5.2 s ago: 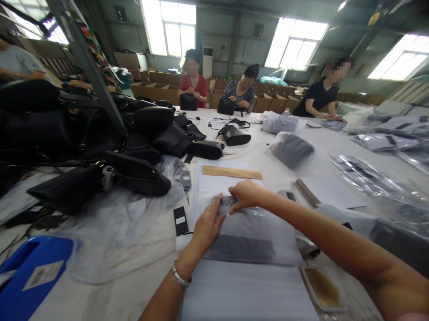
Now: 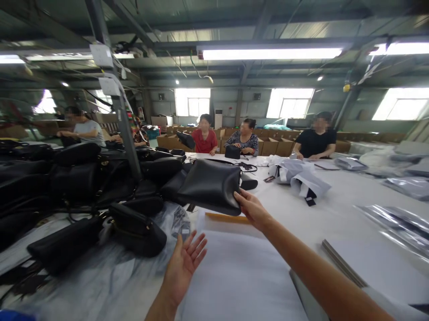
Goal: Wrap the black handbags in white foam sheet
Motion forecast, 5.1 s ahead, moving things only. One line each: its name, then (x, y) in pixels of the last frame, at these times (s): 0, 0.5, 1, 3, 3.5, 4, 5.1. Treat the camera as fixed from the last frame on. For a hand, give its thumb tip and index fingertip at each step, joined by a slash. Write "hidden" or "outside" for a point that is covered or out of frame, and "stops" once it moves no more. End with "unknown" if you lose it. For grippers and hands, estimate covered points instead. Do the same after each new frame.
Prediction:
black leather handbag with tag: (210, 185) outside outside hidden hidden outside (241, 298)
right hand: (235, 193)/(230, 187) outside/(250, 320) outside outside outside outside unknown

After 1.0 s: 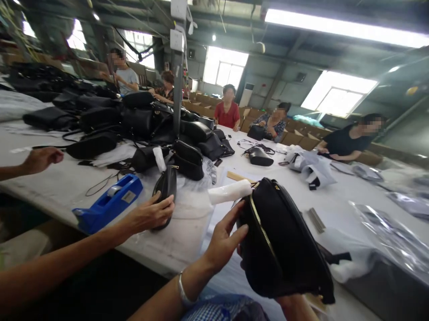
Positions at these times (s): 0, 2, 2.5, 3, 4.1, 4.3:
black leather handbag with tag: (282, 243) (286, 296) (292, 294) (258, 257) (250, 211) (251, 213)
left hand: (249, 226)/(245, 203) (252, 235)/(250, 243) (253, 238)/(252, 243) (232, 217)/(237, 210) (224, 220)/(233, 205) (219, 215)/(234, 205)
right hand: (272, 242)/(249, 230) (283, 274)/(270, 282) (285, 275)/(278, 287) (281, 231)/(262, 223) unknown

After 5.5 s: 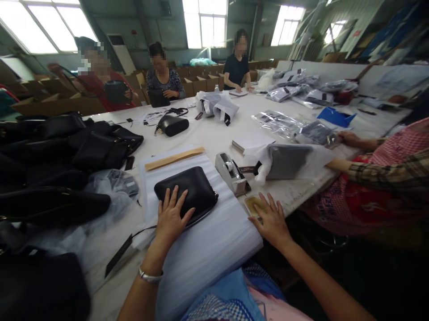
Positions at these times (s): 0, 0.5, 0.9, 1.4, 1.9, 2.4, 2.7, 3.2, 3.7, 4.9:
white foam sheet: (201, 236) (201, 236) (201, 236) (201, 236) (170, 171) (168, 167) (165, 171) (180, 181) (189, 186) (200, 242)
left hand: (191, 207)/(186, 191) (191, 209)/(186, 192) (189, 211)/(184, 193) (188, 211)/(182, 193) (189, 212)/(183, 193) (189, 210)/(183, 194) (163, 186)/(161, 169) (174, 192)/(179, 186) (179, 206)/(185, 202) (191, 215)/(191, 199)
right hand: (250, 215)/(253, 205) (243, 197)/(240, 189) (189, 162)/(189, 166) (181, 155)/(180, 151) (182, 161)/(180, 160) (181, 155)/(178, 154) (184, 162)/(180, 163) (193, 187)/(181, 175) (200, 194)/(188, 194) (229, 252)/(228, 250)

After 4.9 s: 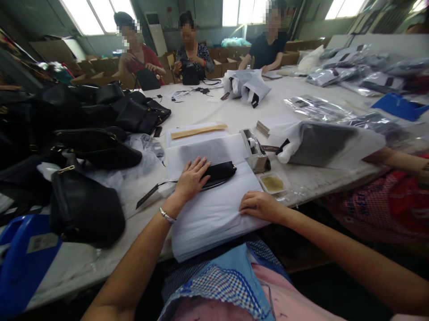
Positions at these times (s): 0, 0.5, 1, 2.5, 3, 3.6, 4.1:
white foam sheet: (214, 201) (214, 199) (212, 170) (210, 167) (213, 168) (215, 164) (215, 164)
left hand: (209, 176)/(211, 163) (209, 169)/(208, 156) (210, 170)/(207, 165) (202, 153)/(202, 148) (209, 161)/(214, 157) stops
right hand: (241, 213)/(240, 213) (236, 196)/(237, 199) (224, 155)/(225, 158) (216, 149)/(218, 150) (218, 146)/(218, 145) (261, 148)/(260, 153) (259, 144)/(259, 150)

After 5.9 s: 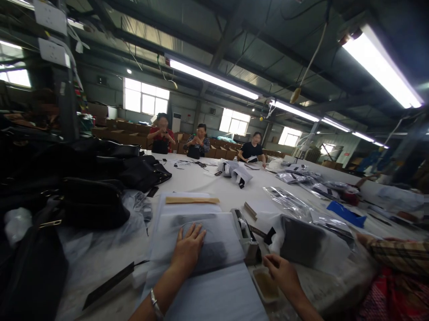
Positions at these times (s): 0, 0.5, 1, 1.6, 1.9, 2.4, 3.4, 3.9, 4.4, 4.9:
left hand: (200, 240)/(207, 233) (201, 240)/(207, 233) (201, 240)/(207, 232) (193, 244)/(206, 235) (193, 244)/(206, 234) (197, 241)/(206, 233) stops
right hand: (262, 258)/(263, 264) (258, 244)/(250, 241) (229, 230)/(225, 231) (212, 225)/(212, 221) (212, 224)/(213, 215) (232, 213)/(230, 208) (251, 230)/(250, 240) (247, 230)/(250, 240) (246, 228)/(250, 236) (259, 241)/(256, 247)

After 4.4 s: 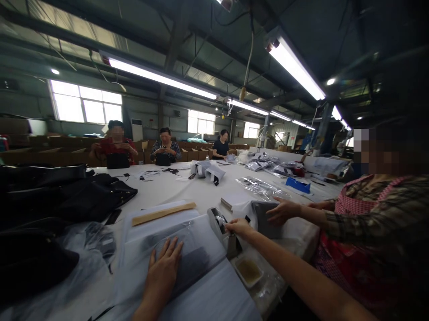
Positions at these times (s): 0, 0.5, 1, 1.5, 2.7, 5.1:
left hand: (175, 256)/(182, 243) (177, 256)/(182, 243) (177, 255)/(182, 242) (163, 251)/(175, 231) (152, 244)/(152, 219) unknown
right hand: (222, 224)/(227, 230) (234, 232)/(234, 238) (238, 244)/(239, 248) (229, 237)/(224, 239) (163, 235)/(163, 226) (247, 202)/(244, 205)

